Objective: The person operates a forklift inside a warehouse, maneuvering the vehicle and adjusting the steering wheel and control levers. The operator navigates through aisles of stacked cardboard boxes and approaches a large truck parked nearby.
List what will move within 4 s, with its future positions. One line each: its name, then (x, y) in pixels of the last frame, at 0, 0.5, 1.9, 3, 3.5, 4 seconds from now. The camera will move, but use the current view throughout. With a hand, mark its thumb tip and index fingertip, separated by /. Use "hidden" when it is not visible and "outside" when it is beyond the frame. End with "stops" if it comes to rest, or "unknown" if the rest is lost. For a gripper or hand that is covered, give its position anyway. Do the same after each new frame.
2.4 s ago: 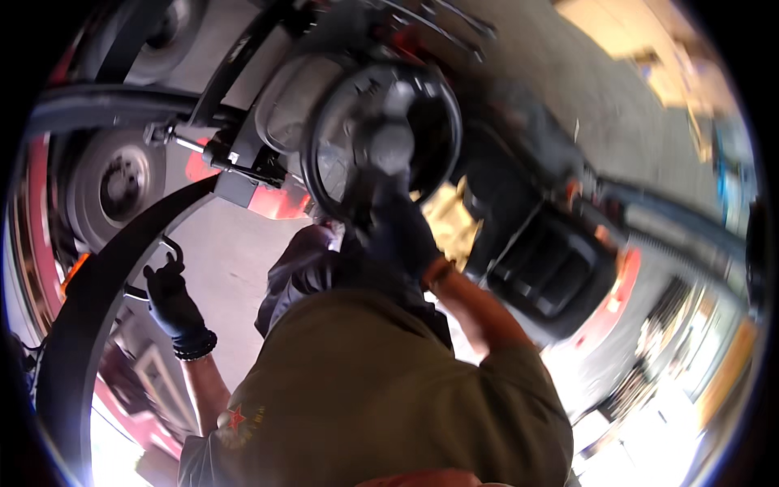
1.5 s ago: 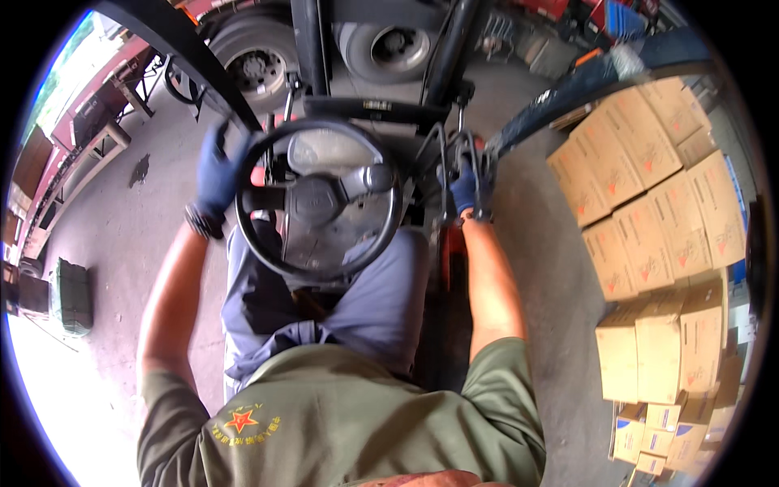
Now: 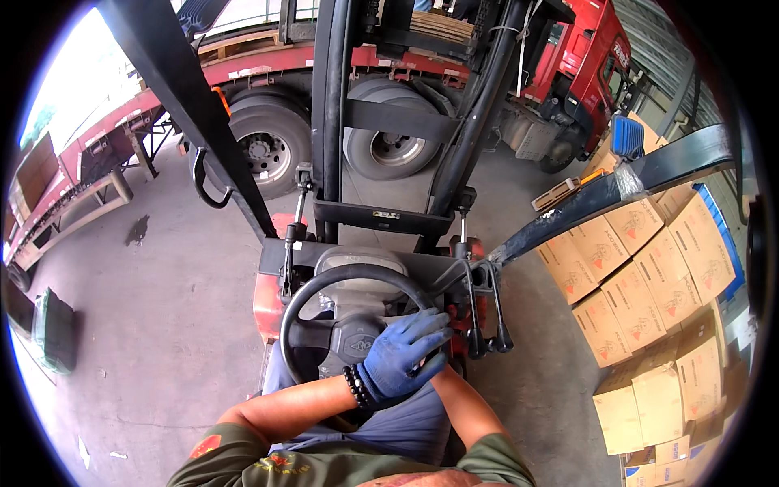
black steering wheel: (358, 341) (377, 322) (365, 336) (365, 358) (361, 360) (358, 358)
black lift control lever: (476, 343) (476, 343) (476, 343) (476, 343) (477, 352) (469, 369)
left hand: (439, 355)/(449, 331) (457, 325)/(466, 303) (455, 343)/(458, 320) (475, 378)/(454, 377) (463, 385)/(449, 385) (462, 391)/(445, 385)
right hand: (419, 322)/(423, 325) (425, 301)/(427, 302) (427, 333)/(429, 321) (462, 372)/(461, 380) (462, 373)/(463, 358) (435, 391)/(447, 372)

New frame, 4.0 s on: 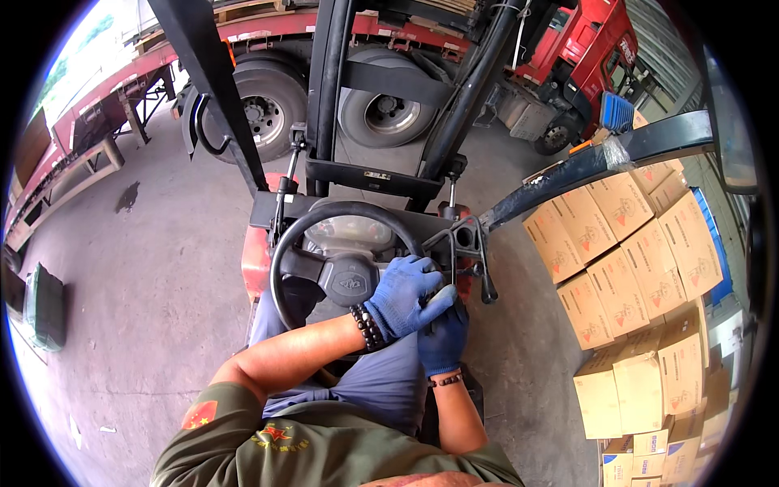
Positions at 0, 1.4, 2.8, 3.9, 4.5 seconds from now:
black steering wheel: (348, 279) (382, 270) (380, 247) (374, 245) (348, 251)
black lift control lever: (455, 307) (459, 307) (459, 286) stops
black tilt control lever: (488, 290) (488, 290) (482, 289) (476, 300) (498, 302)
left hand: (450, 296)/(433, 292) (460, 305)/(444, 296) (443, 286)/(444, 270) (444, 284)/(436, 273) (429, 294)/(424, 281)
right hand: (423, 309)/(435, 291) (437, 305)/(454, 284) (473, 260)/(473, 256) (468, 271)/(467, 267) (473, 273)/(464, 269)

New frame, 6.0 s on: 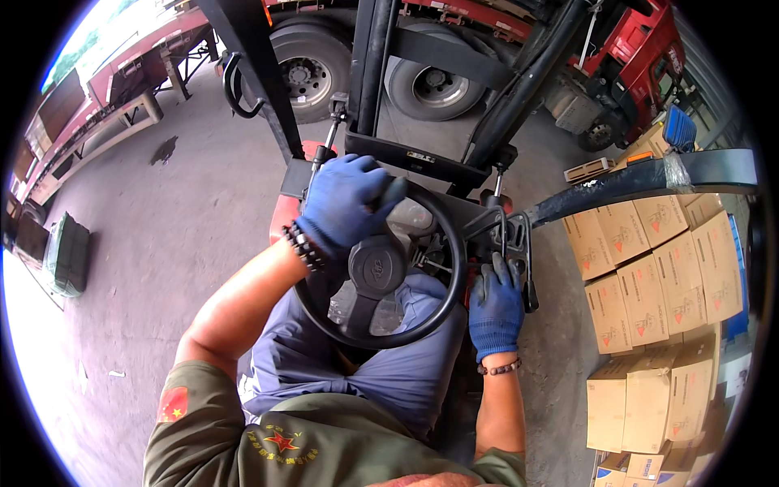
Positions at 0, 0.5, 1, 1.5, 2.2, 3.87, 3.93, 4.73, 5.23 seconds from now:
black steering wheel: (377, 264) (417, 267) (382, 273) (411, 312) (320, 409) (392, 444) (394, 446) (451, 427) (435, 438)
black lift control lever: (503, 290) (516, 297) (501, 303) (519, 332) (467, 399) (504, 419) (503, 425) (539, 430) (527, 435)
red and black forklift: (402, 203) (412, 205) (399, 205) (414, 218) (386, 245) (411, 267) (412, 270) (444, 290) (427, 291)
left hand: (401, 190)/(383, 189) (363, 270)/(348, 266) (357, 350)/(338, 349) (469, 411)/(443, 405) (427, 378)/(397, 374) (403, 397)/(378, 397) (390, 406)/(369, 407) (409, 436)/(397, 439) (394, 454)/(386, 454)
right hand: (477, 281)/(482, 268) (494, 304)/(498, 290) (475, 307)/(481, 294) (494, 336)/(500, 321) (441, 401)/(449, 389) (486, 412)/(494, 402) (486, 418)/(494, 409) (525, 421)/(529, 420) (511, 428)/(518, 421)

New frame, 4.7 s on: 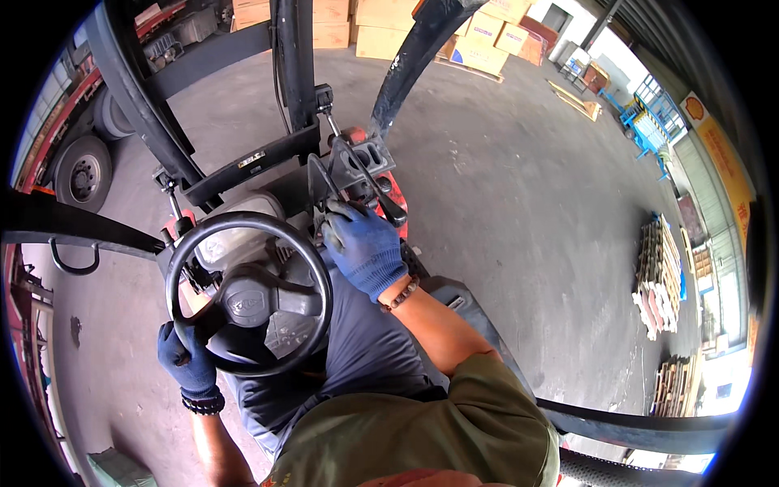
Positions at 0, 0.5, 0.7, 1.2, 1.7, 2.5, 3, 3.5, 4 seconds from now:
black steering wheel: (248, 296) (241, 319) (173, 362) (156, 471) outside hidden hidden hidden hidden
black lift control lever: (353, 224) (336, 241) (268, 311) (248, 430) outside outside outside stops
red and black forklift: (258, 213) (239, 235) (149, 294) (117, 398) (98, 432) hidden hidden hidden hidden
left hand: (189, 323)/(193, 338) (201, 356)/(202, 364) (158, 392)/(158, 396) (152, 479)/(156, 482) outside unknown
right hand: (327, 230)/(332, 226) (316, 250)/(317, 236) (263, 292)/(257, 270) (241, 390)/(242, 372) (195, 449)/(201, 432) outside outside outside outside

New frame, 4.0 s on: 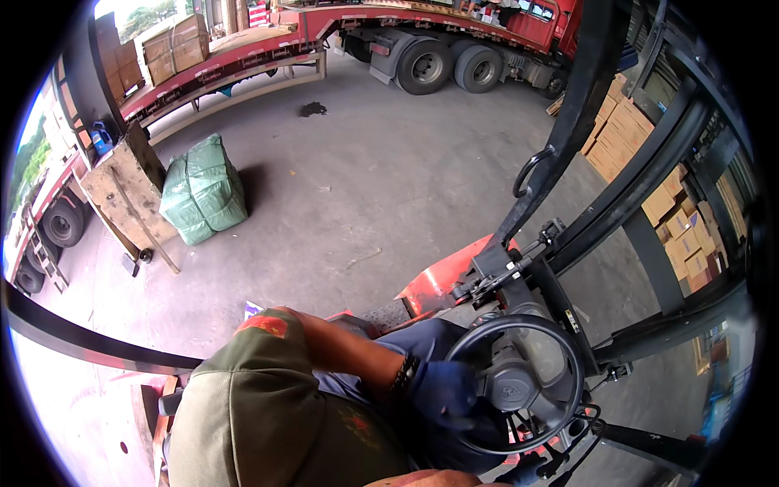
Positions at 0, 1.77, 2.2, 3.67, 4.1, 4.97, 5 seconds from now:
black steering wheel: (511, 385) (525, 426) (515, 471) (459, 384) (456, 420) (328, 240) (336, 246)
black lift control lever: (549, 468) (549, 468) (549, 468) (549, 468) (549, 468) (411, 397) (418, 402)
red and black forklift: (542, 331) (582, 402) (564, 476) (522, 382) (515, 424) (390, 228) (397, 234)
left hand: (467, 427)/(455, 410) (464, 453)/(461, 447) (561, 435)/(542, 432) (474, 328)/(460, 327) (391, 452)/(378, 438) (387, 185)/(383, 191) (388, 193)/(381, 197)
right hand: (551, 431)/(542, 432) (570, 450)/(569, 456) (562, 472)/(562, 473) (540, 444)/(552, 445) (523, 455)/(522, 464) (391, 342)/(399, 337) (404, 348)/(412, 346)

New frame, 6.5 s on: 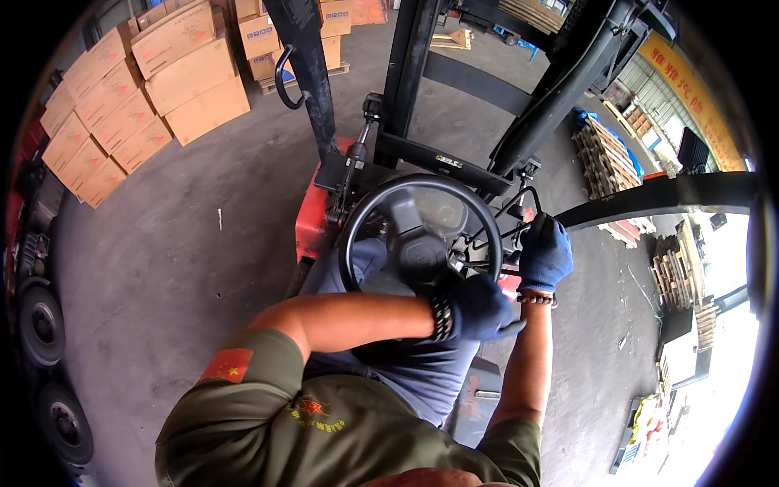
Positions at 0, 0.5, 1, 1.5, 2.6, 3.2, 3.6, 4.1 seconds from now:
black steering wheel: (421, 253) (433, 213) (440, 179) (454, 137) (463, 100) (449, 114) (444, 112) (444, 108)
black lift control lever: (538, 243) (539, 204) (533, 169) (540, 147) (525, 113) (517, 110) (511, 106) (511, 106)
red and black forklift: (432, 201) (441, 167) (443, 139) (453, 114) (458, 85) (451, 85) (452, 82) (463, 80)
left hand: (512, 325)/(490, 317) (480, 297)/(464, 293) (470, 256)/(458, 250) (524, 107)/(504, 115) (468, 74)/(455, 79) (491, 158)/(478, 155) (467, 158)/(457, 150) (414, 105)/(412, 105)
right hand: (535, 220)/(539, 221) (528, 188)/(539, 187) (530, 146)/(531, 154) (535, 129)/(538, 133) (519, 94)/(521, 102) (511, 94)/(513, 98) (506, 89)/(507, 91) (503, 90)/(507, 92)

